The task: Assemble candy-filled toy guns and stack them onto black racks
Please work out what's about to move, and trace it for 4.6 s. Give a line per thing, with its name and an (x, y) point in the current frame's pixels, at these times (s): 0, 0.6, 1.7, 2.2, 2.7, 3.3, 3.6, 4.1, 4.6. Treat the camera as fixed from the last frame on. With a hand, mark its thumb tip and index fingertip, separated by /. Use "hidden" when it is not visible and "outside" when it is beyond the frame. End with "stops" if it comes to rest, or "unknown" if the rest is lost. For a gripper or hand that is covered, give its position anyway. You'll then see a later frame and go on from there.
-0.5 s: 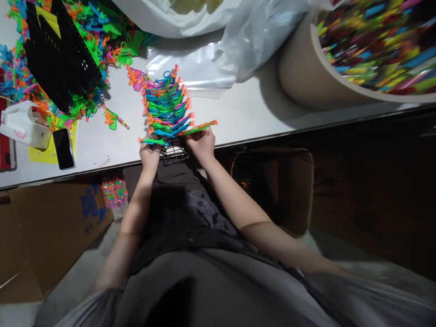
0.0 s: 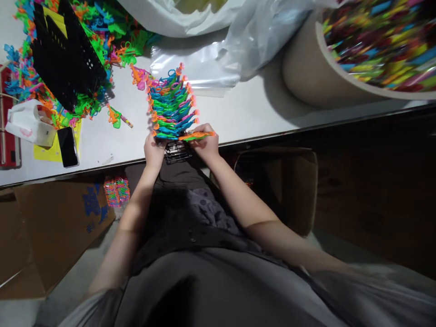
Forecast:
black rack stacked with toy guns: (173, 115) (173, 115) (175, 116) (175, 117) (170, 120) (143, 122) stops
orange and green toy gun: (196, 136) (184, 133) (188, 132) (189, 132) hidden hidden hidden hidden hidden
green toy gun with orange trim: (117, 117) (117, 117) (117, 117) (117, 117) (117, 117) (117, 121) (116, 122) (109, 141) (100, 175)
pink and orange toy gun: (141, 78) (141, 78) (141, 78) (141, 78) (141, 78) (141, 78) (141, 78) (170, 88) (221, 92)
left hand: (167, 138)/(162, 132) (166, 139)/(161, 133) (169, 141)/(166, 136) (168, 142)/(163, 133) (159, 149)/(160, 142) (122, 135)/(124, 129) (124, 129)/(124, 127) (109, 158)/(109, 158) (105, 191)/(110, 191)
right hand: (188, 137)/(193, 135) (183, 135)/(188, 129) (182, 137)/(186, 131) (183, 141)/(187, 137) (179, 139)/(186, 137) (162, 135)/(161, 133) (154, 82)/(157, 76) (176, 93)/(181, 93) (201, 112)/(204, 108)

